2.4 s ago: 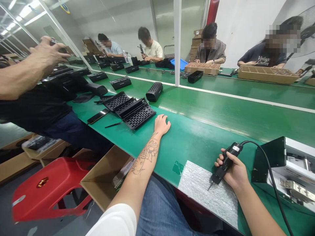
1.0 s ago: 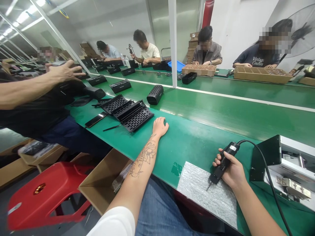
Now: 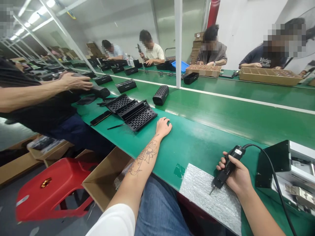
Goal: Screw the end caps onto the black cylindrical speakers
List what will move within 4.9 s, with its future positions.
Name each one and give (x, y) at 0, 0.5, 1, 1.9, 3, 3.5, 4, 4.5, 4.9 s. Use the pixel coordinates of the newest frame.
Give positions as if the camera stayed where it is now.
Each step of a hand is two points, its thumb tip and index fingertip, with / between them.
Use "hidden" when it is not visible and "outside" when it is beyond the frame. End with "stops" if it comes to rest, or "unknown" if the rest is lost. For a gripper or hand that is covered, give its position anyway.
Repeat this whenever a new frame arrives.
black electric screwdriver: (228, 167) (227, 169) (228, 165) outside hidden outside hidden outside outside
black cylindrical speaker: (161, 95) (160, 90) (173, 109) outside (232, 220) (228, 213) (227, 211) (229, 213) (226, 214)
left hand: (170, 124)/(170, 121) (167, 103)/(154, 99) unknown
right hand: (227, 156)/(225, 154) (227, 156)/(224, 155) (232, 154)/(225, 152) outside outside outside outside outside outside

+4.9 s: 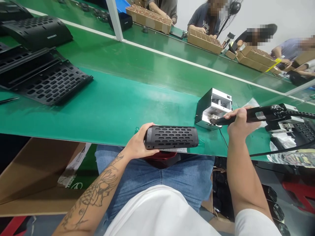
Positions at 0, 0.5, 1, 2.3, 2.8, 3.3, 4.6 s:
black electric screwdriver: (250, 115) (237, 159) (212, 137) (247, 116) (235, 145) (172, 145) (248, 111)
black cylindrical speaker: (172, 137) (172, 137) (172, 138) (172, 137) (172, 137) (169, 137) (164, 137)
left hand: (157, 149)/(154, 124) (158, 150)/(154, 124) (159, 151)/(155, 124) (159, 149)/(154, 124) (159, 151)/(154, 124) (161, 152)/(155, 124) (163, 162)/(147, 144)
right hand: (240, 106)/(241, 110) (233, 166)/(225, 147) (189, 141)/(191, 136) (239, 107)/(239, 111) (243, 139)/(239, 131) (147, 153)/(158, 141) (235, 103)/(231, 106)

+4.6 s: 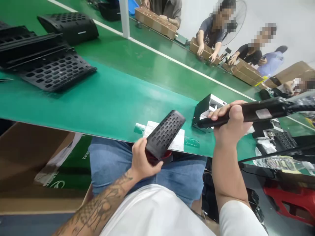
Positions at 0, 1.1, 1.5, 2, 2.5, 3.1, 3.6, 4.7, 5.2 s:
black electric screwdriver: (245, 113) (249, 147) (235, 141) (234, 142) (232, 142) (233, 145) (242, 120) (217, 137) (213, 139)
black cylindrical speaker: (165, 134) (170, 133) (171, 133) stops
left hand: (161, 158)/(148, 139) (181, 146)/(180, 122) (182, 147)/(180, 123) (182, 146)/(180, 122) (182, 146)/(180, 122) (182, 146)/(179, 122) (182, 145)/(180, 121) (175, 144)/(179, 123) (175, 143)/(178, 122)
right hand: (235, 105)/(231, 108) (233, 149)/(230, 141) (216, 143)/(217, 139) (212, 144)/(215, 139) (210, 146)/(213, 140) (219, 147)/(219, 140) (236, 112)/(236, 115) (192, 144)/(195, 138) (186, 150)/(190, 140)

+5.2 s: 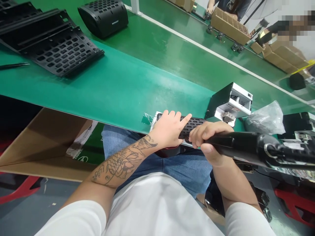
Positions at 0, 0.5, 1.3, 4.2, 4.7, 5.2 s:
black electric screwdriver: (239, 145) (278, 117) (277, 119) hidden hidden hidden
black cylindrical speaker: (182, 128) (183, 127) (183, 127) (182, 43) (185, 51) (185, 51)
black cylindrical speaker: (104, 17) (104, 17) (104, 17) (104, 17) outside (175, 99)
left hand: (183, 138)/(189, 116) (183, 138)/(189, 116) (167, 139)/(169, 110) (178, 55)/(168, 42) (130, 34)/(107, 19) (154, 115)/(145, 90)
right hand: (198, 153)/(205, 141) (268, 105)/(270, 109) (265, 109)/(270, 111) unknown

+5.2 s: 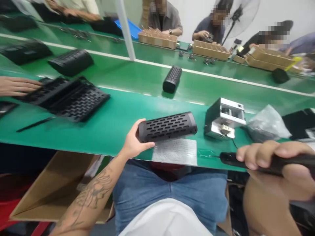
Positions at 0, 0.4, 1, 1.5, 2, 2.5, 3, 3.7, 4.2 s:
black electric screwdriver: hidden (271, 171) (243, 162) (241, 162) (265, 127) (251, 173) (217, 162) (216, 166) (266, 124)
black cylindrical speaker: (167, 127) (178, 146) (179, 147) stops
left hand: (154, 141)/(144, 119) (165, 159)/(160, 133) (165, 161)/(160, 134) (166, 161)/(160, 134) (167, 160)/(160, 134) (168, 161)/(160, 134) stops

